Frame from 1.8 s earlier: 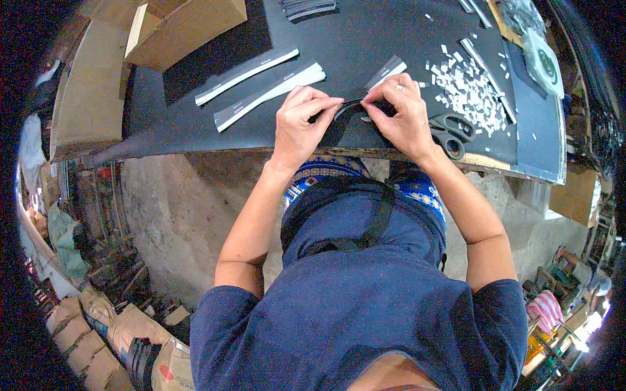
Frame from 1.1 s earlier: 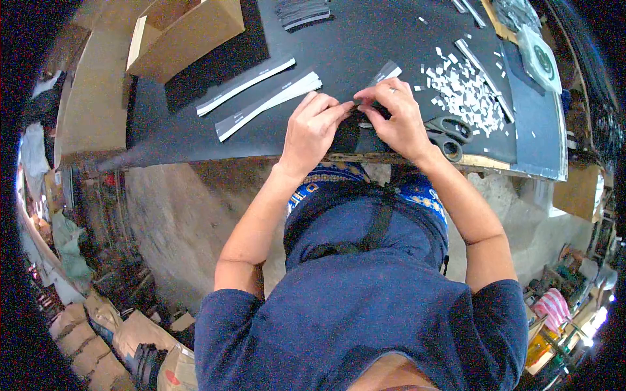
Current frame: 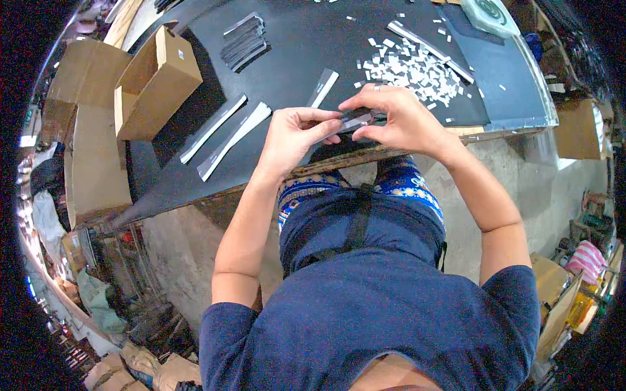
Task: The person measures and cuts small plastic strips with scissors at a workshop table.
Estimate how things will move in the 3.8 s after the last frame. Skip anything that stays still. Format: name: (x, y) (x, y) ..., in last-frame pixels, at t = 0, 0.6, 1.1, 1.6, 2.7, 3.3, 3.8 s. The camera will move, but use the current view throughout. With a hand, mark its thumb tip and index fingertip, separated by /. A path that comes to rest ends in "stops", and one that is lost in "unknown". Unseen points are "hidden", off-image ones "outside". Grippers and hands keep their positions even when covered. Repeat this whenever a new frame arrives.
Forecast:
short grey and white plastic strip stack: (346, 122) (333, 118) (328, 108) (329, 99) (356, 97) stops
black-handled scissors: (377, 119) (377, 119) (378, 123) (428, 120) (405, 115) stops
left hand: (338, 123)/(339, 118) (325, 121)/(328, 118) (318, 110)/(321, 108) (319, 101)/(323, 98) (351, 95)/(355, 94) stops
right hand: (358, 132)/(349, 109) (384, 121)/(377, 93) (408, 130)/(386, 106) (438, 152)/(432, 125) (403, 138)/(405, 126) stops

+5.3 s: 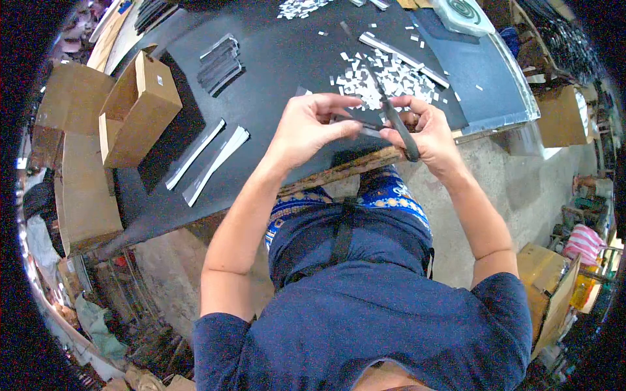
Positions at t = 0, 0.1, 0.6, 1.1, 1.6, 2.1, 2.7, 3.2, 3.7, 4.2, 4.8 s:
short grey and white plastic strip stack: (358, 124) (357, 120) (366, 120) (371, 128) (362, 122) (336, 125) (338, 128) (341, 126) (345, 120) (346, 115) (300, 107)
black-handled scissors: (387, 105) (392, 97) (391, 106) (391, 98) (392, 101) (386, 137) (387, 135) (388, 135) (391, 129) (393, 125) (394, 110)
left hand: (359, 131)/(362, 119) (354, 118)/(357, 105) (351, 99)/(362, 98) (366, 104)/(373, 103) (359, 103)/(367, 102) (351, 106)/(353, 109) (358, 111)/(359, 116) (361, 110)/(361, 115) (364, 105)/(366, 110) (365, 101)/(366, 106) (298, 89)/(307, 88)
right hand: (381, 138)/(384, 107) (381, 133)/(388, 103) (376, 136)/(388, 112) (376, 130)/(389, 105) (375, 130)/(389, 106) (383, 169)/(390, 153) (382, 164)/(389, 150) (383, 162)/(390, 148) (386, 156)/(394, 144) (387, 151)/(395, 141) (409, 130)/(421, 109)

